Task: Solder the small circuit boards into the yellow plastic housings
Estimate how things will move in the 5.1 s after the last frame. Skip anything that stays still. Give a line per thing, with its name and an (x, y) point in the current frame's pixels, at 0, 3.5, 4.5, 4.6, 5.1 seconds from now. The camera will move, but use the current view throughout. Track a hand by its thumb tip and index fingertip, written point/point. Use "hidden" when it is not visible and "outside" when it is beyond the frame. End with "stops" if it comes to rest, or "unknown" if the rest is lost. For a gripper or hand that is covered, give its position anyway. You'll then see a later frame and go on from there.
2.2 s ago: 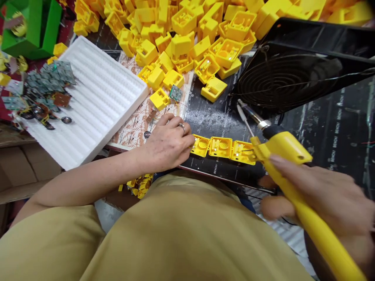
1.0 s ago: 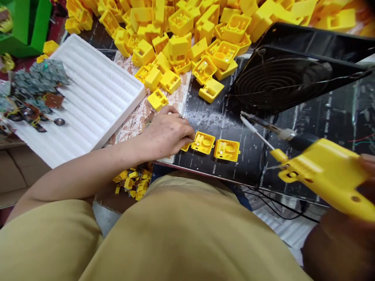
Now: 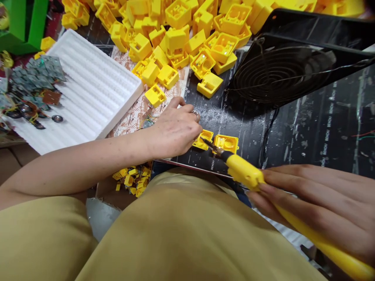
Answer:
yellow soldering gun: hidden (227, 128) (252, 137) (248, 134) (248, 135)
yellow plastic housing: (203, 140) (180, 134) stops
yellow plastic housing: (226, 144) (204, 139) stops
small brown circuit board with wires: hidden hidden (144, 115) (147, 102) (164, 152)
left hand: (193, 133)/(184, 139) (167, 136)/(166, 138) (136, 103)/(150, 97) (138, 90)/(153, 85) (164, 145)/(162, 140)

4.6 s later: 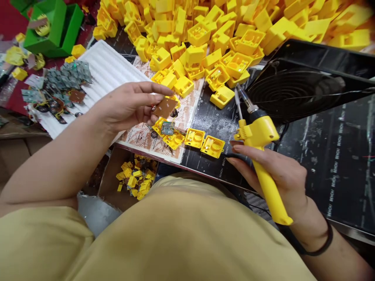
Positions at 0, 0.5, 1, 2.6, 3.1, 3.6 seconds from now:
yellow soldering gun: (261, 144) (260, 145) (256, 147) hidden (259, 183) (269, 187)
yellow plastic housing: (195, 138) (195, 138) (195, 138) (198, 145) stops
small brown circuit board with wires: (165, 108) (176, 155) hidden hidden hidden hidden
left hand: (160, 96)/(172, 93) (176, 148)/(175, 144) (178, 148)/(163, 147) (197, 135)/(197, 139) stops

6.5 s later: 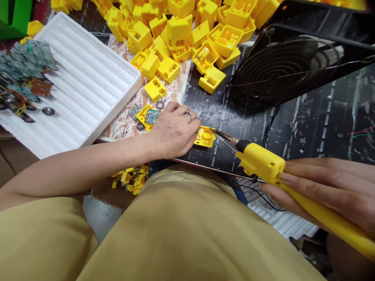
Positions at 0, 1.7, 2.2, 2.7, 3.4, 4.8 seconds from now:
yellow soldering gun: hidden hidden hidden (295, 130) (223, 132) (235, 121)
yellow plastic housing: (155, 89) (155, 89) (181, 87) (197, 106) stops
yellow plastic housing: hidden hidden hidden (207, 114) (202, 143) (211, 141)
yellow plastic housing: hidden hidden hidden (165, 107) (179, 130) (188, 139)
yellow plastic housing: hidden hidden hidden (158, 122) (160, 115) (173, 131)
left hand: (195, 131)/(191, 129) (109, 188)/(117, 178) (173, 75)/(162, 64) (169, 127)/(169, 106) (182, 139)/(184, 124) (164, 115)/(164, 119)

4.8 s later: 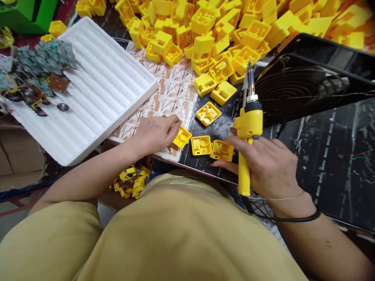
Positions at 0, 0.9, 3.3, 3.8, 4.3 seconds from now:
yellow soldering gun: (247, 134) (251, 136) hidden hidden (256, 138)
yellow plastic housing: (222, 151) (234, 155) hidden hidden (227, 153)
yellow plastic housing: (181, 137) (193, 144) stops
small brown circuit board with wires: hidden hidden hidden (51, 46) (126, 48)
left hand: (177, 121)/(175, 124) (161, 124)/(165, 100) (65, 56)/(60, 49) (68, 49)/(46, 43) (118, 42)/(110, 35)

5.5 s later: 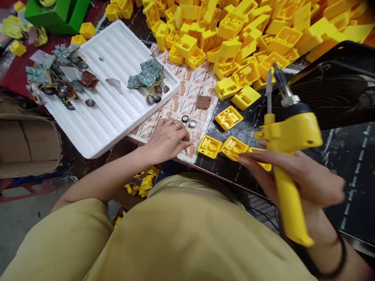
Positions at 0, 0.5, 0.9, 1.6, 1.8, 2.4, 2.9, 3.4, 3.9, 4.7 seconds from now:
yellow soldering gun: (287, 144) hidden hidden (257, 190) (256, 190) (258, 190) (271, 189) (261, 187) (273, 190) hidden
left hand: (189, 143)/(186, 140) (198, 146)/(194, 148) (197, 147)/(194, 148) (195, 146)/(193, 148) (195, 146)/(194, 148) (194, 146)/(195, 148) (194, 146)/(194, 147) (197, 147)/(195, 148) (200, 145)/(193, 149) (202, 140)/(199, 142)

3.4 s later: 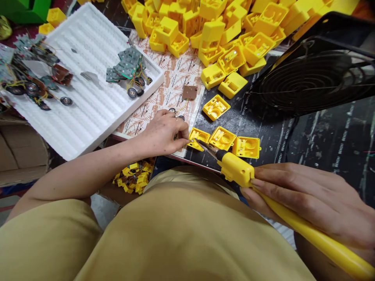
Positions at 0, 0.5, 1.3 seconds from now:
yellow soldering gun: (246, 176) (258, 178) hidden
left hand: (185, 141)/(183, 142) (188, 138)/(182, 143) (189, 133)/(187, 135)
right hand: (241, 186)/(250, 189) (251, 187)/(260, 189) unknown

